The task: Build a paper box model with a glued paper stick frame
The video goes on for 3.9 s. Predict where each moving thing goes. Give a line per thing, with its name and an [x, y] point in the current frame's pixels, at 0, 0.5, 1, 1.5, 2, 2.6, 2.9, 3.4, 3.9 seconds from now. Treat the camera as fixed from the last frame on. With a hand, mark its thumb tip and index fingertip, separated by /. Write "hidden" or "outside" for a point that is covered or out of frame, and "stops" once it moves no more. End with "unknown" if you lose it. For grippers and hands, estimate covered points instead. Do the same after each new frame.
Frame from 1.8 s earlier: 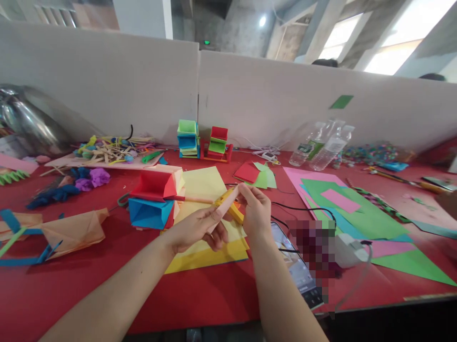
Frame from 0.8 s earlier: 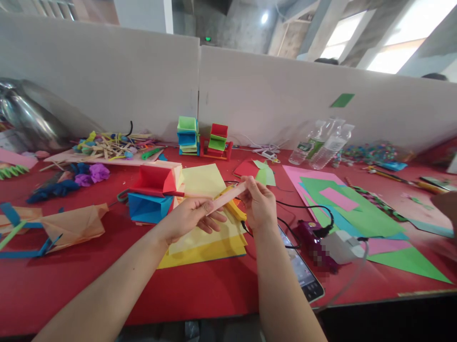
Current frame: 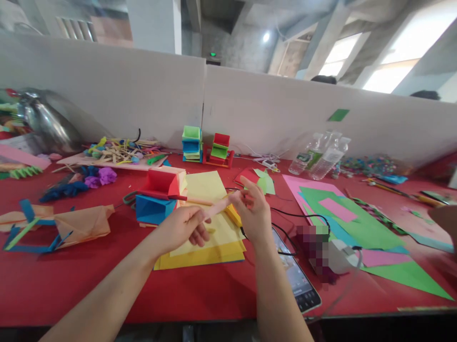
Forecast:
peach folded paper strip: [220, 205] [187, 278] [199, 283] [201, 293] [191, 281] [188, 310] [204, 297] [200, 299] [205, 289]
left hand: [212, 212]/[209, 226] [178, 266]/[173, 286] [188, 295]/[194, 271] [184, 282]/[185, 278] [183, 277]/[181, 272] [194, 272]/[189, 297] [207, 289]/[196, 311] [203, 283]/[194, 311] [213, 267]/[202, 295]
right hand: [232, 195]/[238, 182] [204, 281]/[193, 275] [206, 275]/[207, 265] [220, 272]/[212, 256] [208, 275]/[203, 266] [208, 276]/[210, 281] [206, 285]/[213, 287] [199, 289]/[212, 290] [205, 277]/[218, 280]

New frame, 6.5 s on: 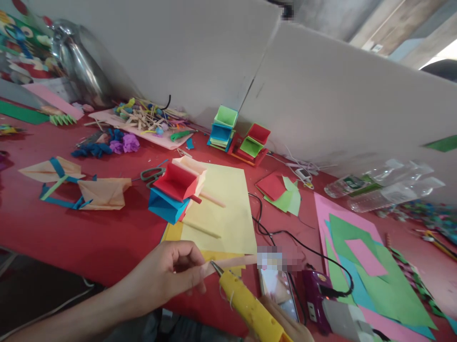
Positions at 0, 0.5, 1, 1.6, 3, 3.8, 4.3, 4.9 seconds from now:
peach folded paper strip: [232, 263] [230, 260] [224, 264] [164, 260] [198, 278] [196, 278] stops
yellow hot glue gun: hidden hidden [297, 278] [245, 227] [243, 230] stops
left hand: [213, 269]/[205, 276] [212, 264]/[205, 273] [201, 264]/[193, 269] [134, 246]/[131, 255] [192, 272]/[185, 281] [183, 276]/[182, 286] [194, 287]/[180, 289] [195, 292]/[185, 289]

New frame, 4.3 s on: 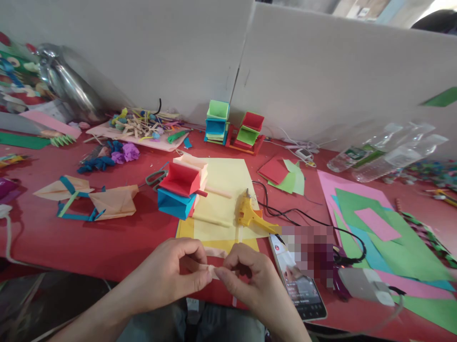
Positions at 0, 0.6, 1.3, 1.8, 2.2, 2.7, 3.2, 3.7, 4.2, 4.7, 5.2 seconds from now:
peach folded paper strip: [213, 265] [212, 263] [210, 251] [210, 253] [211, 250] [210, 250] [211, 250] [210, 255] [207, 244] [202, 242] [201, 246]
left hand: [213, 271]/[201, 275] [215, 275]/[205, 275] [210, 279]/[203, 286] [206, 282]/[204, 286] [206, 276]/[203, 282] [204, 272]/[200, 277] [204, 276]/[202, 282] [198, 270]/[202, 247] [186, 242]/[190, 237] [181, 247]/[183, 241] [175, 255]/[179, 244]
right hand: [218, 268]/[227, 277] [220, 268]/[228, 278] [221, 277]/[222, 288] [222, 279]/[222, 290] [219, 275]/[216, 278] [219, 279]/[214, 263] [217, 276]/[216, 286] [224, 258]/[226, 268] [224, 252]/[220, 240] [224, 249]/[218, 240] [227, 248]/[220, 234]

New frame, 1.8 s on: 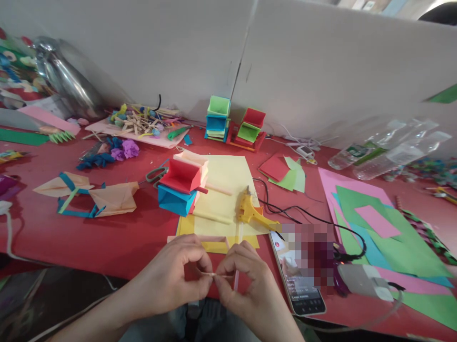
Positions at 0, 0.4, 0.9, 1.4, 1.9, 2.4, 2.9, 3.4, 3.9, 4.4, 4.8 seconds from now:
peach folded paper strip: [211, 249] [211, 247] [211, 246] [211, 247] [210, 251] [207, 241] [203, 239] [202, 243] [199, 243] [199, 252] [194, 281]
left hand: [207, 278]/[205, 282] [207, 272]/[204, 278] [205, 268]/[201, 273] [205, 272]/[203, 278] [199, 266]/[203, 244] [187, 239]/[191, 234] [182, 244]/[184, 237] [176, 251]/[180, 241] [181, 254]/[183, 251] [182, 244]/[190, 242] [190, 260]/[188, 264]
right hand: [222, 275]/[223, 286] [219, 271]/[217, 274] [220, 275]/[215, 259] [218, 271]/[217, 281] [225, 254]/[227, 264] [225, 249]/[220, 237] [225, 246]/[218, 237] [227, 245]/[220, 231] [225, 248]/[216, 231] [216, 252]/[214, 230] [213, 260]/[201, 244]

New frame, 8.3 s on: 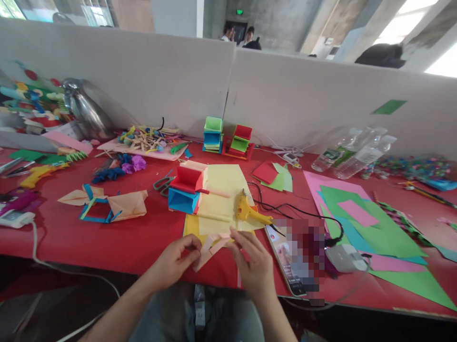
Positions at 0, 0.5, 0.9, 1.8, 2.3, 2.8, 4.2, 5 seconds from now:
peach folded paper strip: [212, 247] [209, 240] [208, 237] [221, 234] [246, 236] [250, 207] [222, 203] [217, 201]
left hand: [201, 250]/[200, 255] [184, 240]/[190, 229] [189, 244]/[193, 238] [207, 240]/[212, 239] [216, 224]/[222, 219] [218, 209]/[223, 208] [208, 223]/[217, 207] [214, 214]/[212, 201]
right hand: [230, 244]/[226, 230] [231, 247]/[224, 238] [231, 243]/[223, 241] [243, 227]/[233, 214] [246, 211]/[240, 209] [248, 186]/[243, 187] [228, 187]/[220, 184] [220, 193]/[222, 188]

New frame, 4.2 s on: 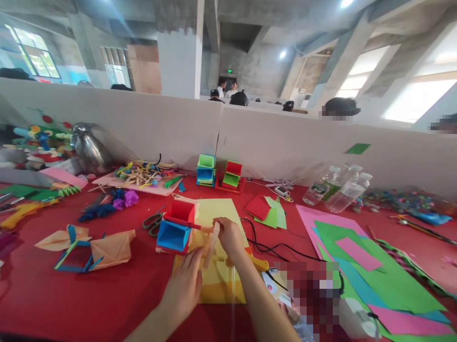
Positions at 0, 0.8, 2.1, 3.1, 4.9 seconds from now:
peach folded paper strip: [212, 243] [206, 241] [206, 243] [216, 237] [202, 244]
red and blue paper box model with stick frame: [177, 226] [179, 225] [184, 236] [191, 234] [175, 236]
left hand: [196, 270]/[206, 249] [203, 258]/[202, 241] [156, 258]/[158, 240] [165, 229]/[166, 217] [199, 289]/[202, 266]
right hand: [218, 226]/[210, 222] [211, 231]/[213, 225] [205, 267]/[204, 258] [219, 228]/[214, 226] unknown

